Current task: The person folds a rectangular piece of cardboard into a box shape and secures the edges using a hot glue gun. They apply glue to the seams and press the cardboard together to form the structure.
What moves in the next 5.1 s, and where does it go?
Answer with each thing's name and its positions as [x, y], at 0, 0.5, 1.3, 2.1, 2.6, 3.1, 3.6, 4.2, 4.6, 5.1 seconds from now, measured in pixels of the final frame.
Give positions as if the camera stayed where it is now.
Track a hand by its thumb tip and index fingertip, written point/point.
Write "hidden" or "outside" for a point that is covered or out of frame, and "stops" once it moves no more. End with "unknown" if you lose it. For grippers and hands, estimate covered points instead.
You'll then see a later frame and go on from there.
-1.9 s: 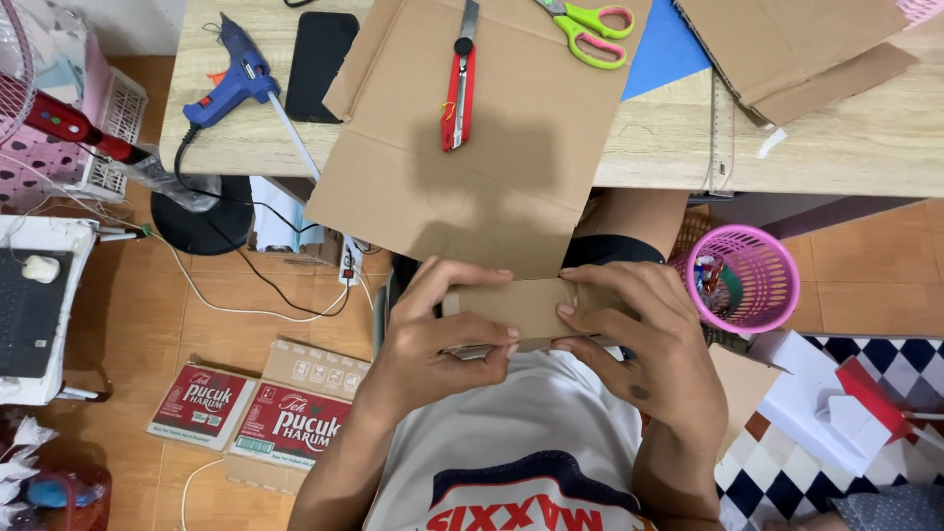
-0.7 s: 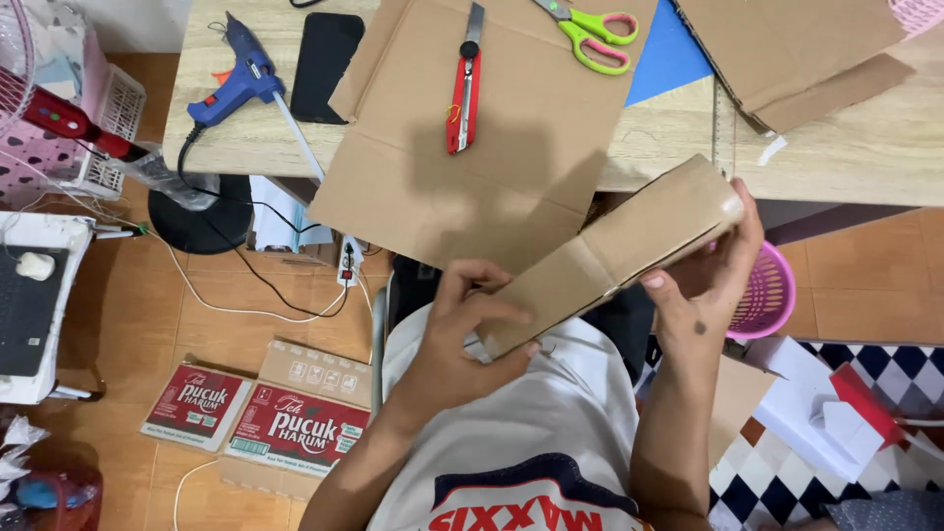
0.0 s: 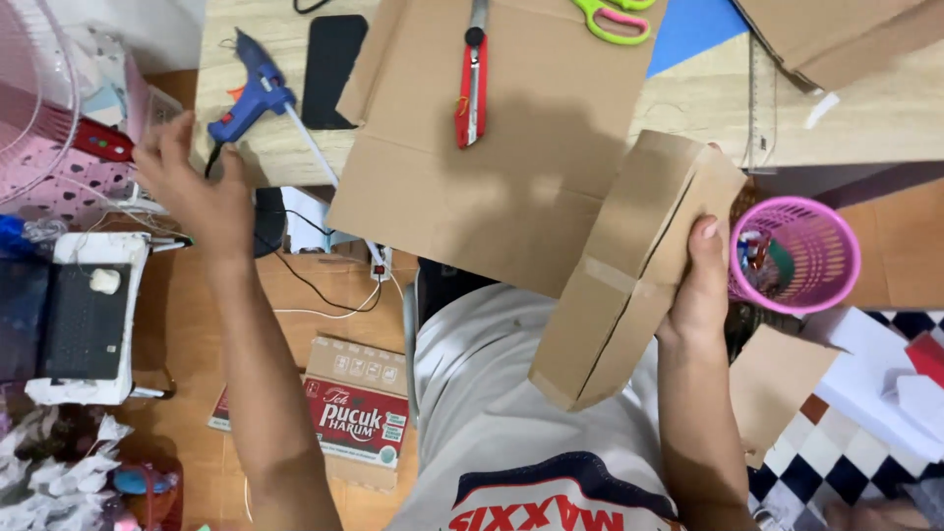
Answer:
long folded cardboard box: [631, 271] [626, 293] [610, 239] [579, 202] [588, 205] [605, 199] [602, 200] [606, 198] [604, 190] [592, 208]
blue hot glue gun: [260, 90] [217, 78] [465, 317] [486, 339] [488, 357] [484, 361] [483, 365] [491, 376] [492, 390] [482, 365]
left hand: [225, 148]/[194, 116] [246, 94]/[217, 103] [540, 342]/[498, 293] [533, 350]/[483, 322] [538, 390]/[472, 338] [535, 391]/[472, 342] [537, 390]/[469, 344] [544, 396]/[459, 368] [547, 411]/[456, 381] [541, 385]/[448, 358]
right hand: [708, 223]/[703, 160] [703, 230]/[682, 167] [717, 219]/[706, 204] [585, 305]/[633, 165] [587, 312]/[651, 168] [615, 299]/[668, 171] [660, 238]/[677, 175] [664, 239]/[677, 169] [691, 224]/[675, 165] [661, 259]/[661, 174]

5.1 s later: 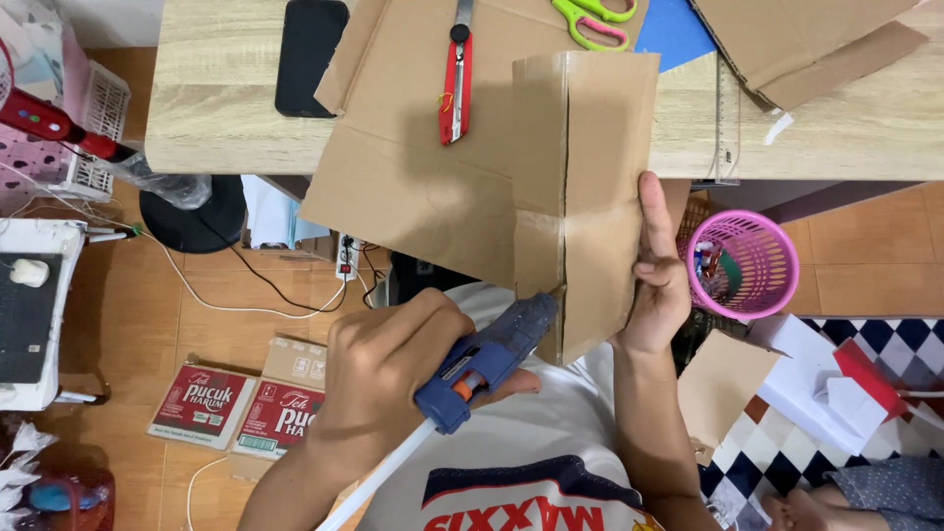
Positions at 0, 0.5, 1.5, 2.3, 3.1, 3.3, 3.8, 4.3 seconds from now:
long folded cardboard box: [580, 209] [575, 213] [597, 194] [593, 195] [583, 213] [579, 220] [633, 216] [623, 203]
blue hot glue gun: [485, 360] [478, 337] [509, 391] [506, 399] [489, 361] [486, 357] [297, 170] [207, 75]
left hand: [541, 380]/[447, 354] [538, 354]/[447, 331] [556, 419]/[475, 376] [551, 432]/[449, 385] [541, 383]/[466, 345] [539, 378]/[463, 336] [312, 210]/[284, 175] [201, 113]/[191, 71]
right hand: [645, 260]/[646, 179] [638, 279]/[643, 183] [699, 228]/[659, 167] [696, 224]/[654, 169] [669, 222]/[647, 177] [666, 224]/[642, 179] [705, 219]/[687, 160] [707, 217]/[693, 162]

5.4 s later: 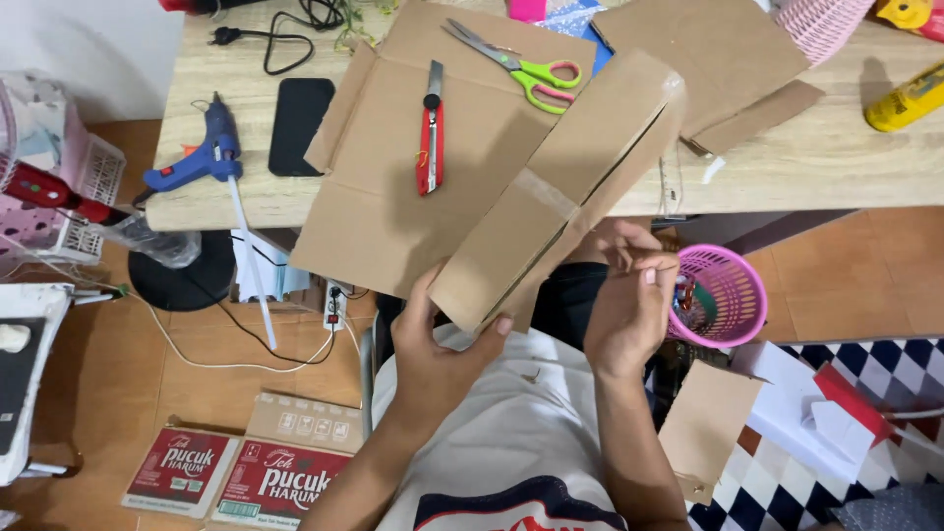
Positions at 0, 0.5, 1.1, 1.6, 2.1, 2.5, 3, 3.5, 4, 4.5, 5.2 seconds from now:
long folded cardboard box: [561, 198] [494, 198] [495, 198] [567, 286] [562, 289] [550, 290] [541, 294] [538, 298] [534, 300] [526, 316] [529, 319]
left hand: [511, 323]/[458, 263] [473, 298]/[407, 248] [466, 303]/[402, 246] [484, 378]/[468, 293] [514, 374]/[467, 306] [507, 371]/[459, 304] [503, 350]/[453, 301] [503, 353]/[448, 303] [496, 352]/[446, 297] [502, 347]/[449, 280] [520, 361]/[459, 282]
right hand: [651, 268]/[639, 267] [618, 280]/[604, 301] [579, 275]/[580, 308] [559, 342]/[564, 312] [556, 340]/[571, 322] [544, 338]/[564, 324] [527, 335]/[547, 324] [526, 336]/[539, 298] [538, 319]/[535, 295] [537, 340]/[536, 283] [530, 346]/[542, 286]

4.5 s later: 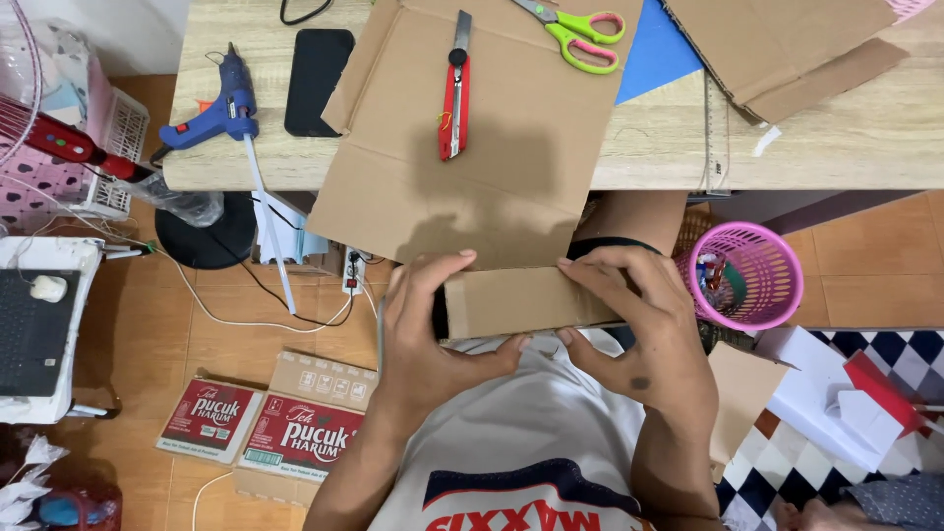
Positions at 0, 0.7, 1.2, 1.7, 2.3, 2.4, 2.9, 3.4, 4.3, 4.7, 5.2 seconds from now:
long folded cardboard box: [552, 298] [554, 302] [558, 299] [549, 314] [545, 312] [544, 312] [539, 325] [547, 298] [537, 308] [544, 310] [568, 317]
left hand: [523, 329]/[471, 257] [542, 345]/[481, 260] [525, 330]/[484, 257] [516, 321]/[495, 308] [498, 327]/[505, 323] [496, 325]/[507, 325] [490, 321]/[511, 326] [492, 320]/[472, 289] [524, 349]/[516, 315] [522, 363]/[523, 314] [551, 421]/[549, 319]
right hand: [561, 323]/[564, 263] [553, 329]/[570, 267] [553, 334]/[566, 269] [555, 327]/[544, 276] [555, 330]/[546, 279] [557, 330]/[545, 278] [552, 335]/[536, 288] [572, 316]/[567, 262] [544, 337]/[540, 285] [543, 338]/[541, 287] [549, 347]/[551, 291]

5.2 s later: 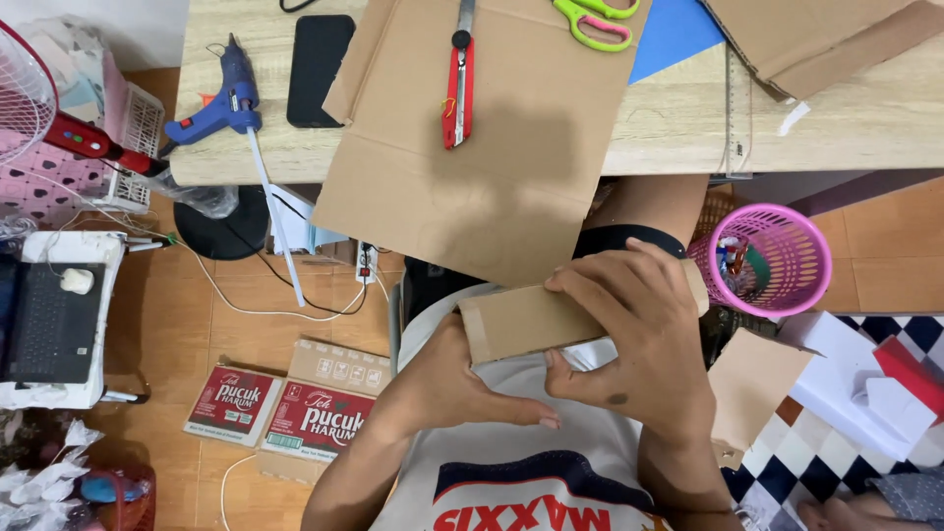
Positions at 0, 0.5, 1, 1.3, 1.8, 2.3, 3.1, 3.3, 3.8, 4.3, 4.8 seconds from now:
long folded cardboard box: [572, 314] [582, 323] [564, 330] [549, 329] [567, 332] [553, 327] [548, 334] [547, 334] [547, 325] [574, 347] [558, 347]
left hand: [554, 421]/[552, 316] [556, 423]/[554, 327] [539, 426]/[535, 327] [525, 427]/[516, 326] [546, 431]/[539, 321] [528, 423]/[516, 318] [509, 470]/[562, 347] [509, 474]/[565, 361] [536, 473]/[561, 374] [563, 491]/[544, 414] [534, 478]/[528, 401]
right hand: [552, 345]/[554, 287] [544, 350]/[562, 295] [568, 347]/[554, 301] [583, 348]/[558, 302] [541, 357]/[570, 306] [567, 346]/[571, 289] [551, 358]/[567, 295] [545, 363]/[567, 297] [530, 368]/[561, 273] [519, 413]/[548, 308] [529, 392]/[537, 304]

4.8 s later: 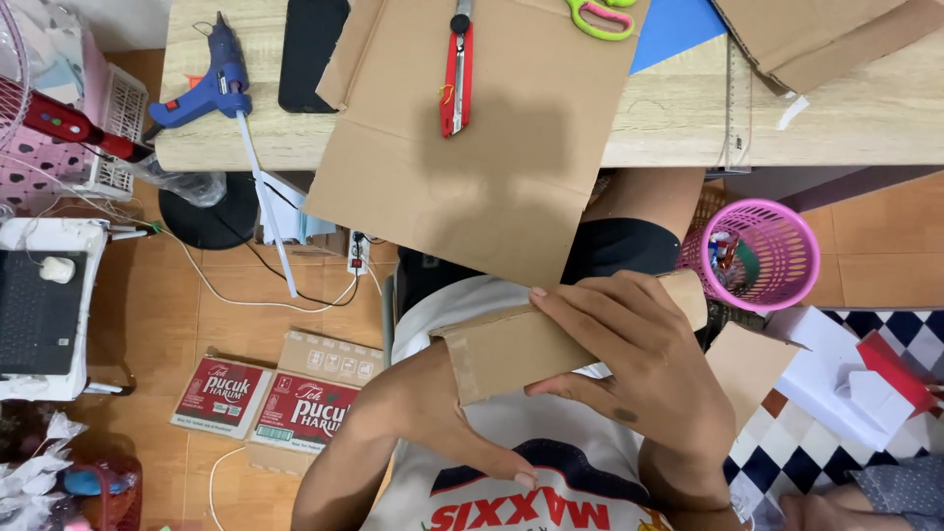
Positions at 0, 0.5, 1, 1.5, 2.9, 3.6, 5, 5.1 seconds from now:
long folded cardboard box: [561, 339] [556, 310] [520, 197] [534, 222] [492, 198] [551, 201] [602, 185] [601, 182]
left hand: [537, 471]/[530, 394] [510, 454]/[542, 324] [585, 418]/[560, 259] [607, 448]/[591, 285] [544, 469]/[550, 295] [598, 427]/[572, 369] [586, 391]/[580, 305] [587, 392]/[579, 309]
right hand: [530, 384]/[539, 295] [582, 341]/[599, 263] [586, 354]/[574, 248] [572, 371]/[562, 276] [552, 389]/[520, 331] [559, 357]/[530, 328] [519, 332]/[545, 321] [523, 331]/[548, 318]

